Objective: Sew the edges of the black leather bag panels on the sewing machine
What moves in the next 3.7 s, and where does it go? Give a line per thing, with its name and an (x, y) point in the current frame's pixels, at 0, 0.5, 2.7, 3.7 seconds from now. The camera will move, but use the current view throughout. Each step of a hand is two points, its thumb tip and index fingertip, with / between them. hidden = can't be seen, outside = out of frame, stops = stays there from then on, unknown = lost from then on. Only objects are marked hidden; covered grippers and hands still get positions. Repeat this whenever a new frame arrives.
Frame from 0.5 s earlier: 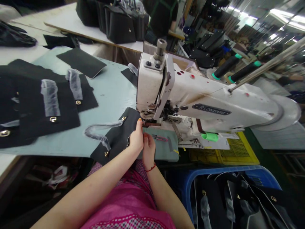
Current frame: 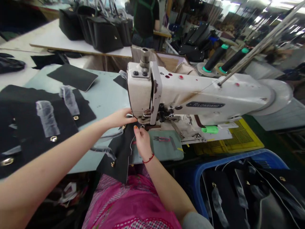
black leather bag panel with plastic-wrapped handle: (122, 149) (128, 153) (138, 162) (138, 144)
left hand: (137, 120)/(136, 115) (140, 127)/(142, 121) (137, 143)/(141, 144) (138, 127)/(140, 129)
right hand: (136, 127)/(136, 136) (139, 129)/(141, 138) (142, 146)/(149, 152) (141, 130)/(143, 135)

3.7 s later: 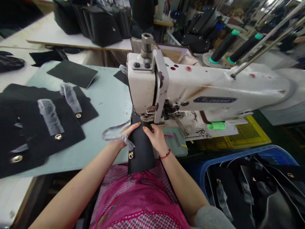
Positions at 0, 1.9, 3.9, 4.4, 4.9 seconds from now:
black leather bag panel with plastic-wrapped handle: (142, 141) (135, 132) (130, 120) (129, 122) (136, 127)
right hand: (144, 128)/(147, 133) (146, 124)/(146, 130) (139, 122)/(136, 131) (138, 124)/(137, 131) (143, 127)/(145, 134)

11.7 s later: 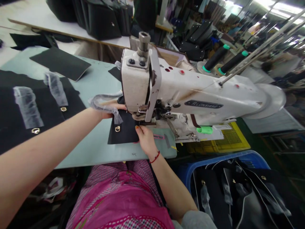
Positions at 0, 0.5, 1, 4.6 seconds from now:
black leather bag panel with plastic-wrapped handle: (126, 121) (126, 125) (127, 125) (109, 130)
left hand: (130, 109)/(132, 105) (101, 138)/(116, 132) unknown
right hand: (136, 127)/(135, 134) (135, 136)/(132, 137) (138, 142)/(134, 144) (141, 139)/(138, 143)

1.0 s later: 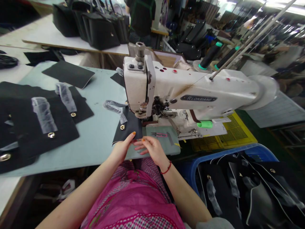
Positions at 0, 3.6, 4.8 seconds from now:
black leather bag panel with plastic-wrapped handle: (131, 124) (115, 131) (108, 135)
right hand: (141, 138)/(138, 141) (145, 137)/(142, 141) (138, 121)/(143, 131)

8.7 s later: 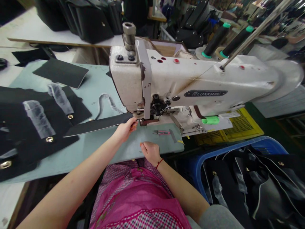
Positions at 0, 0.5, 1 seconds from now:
black leather bag panel with plastic-wrapped handle: (100, 125) (107, 137) (113, 149)

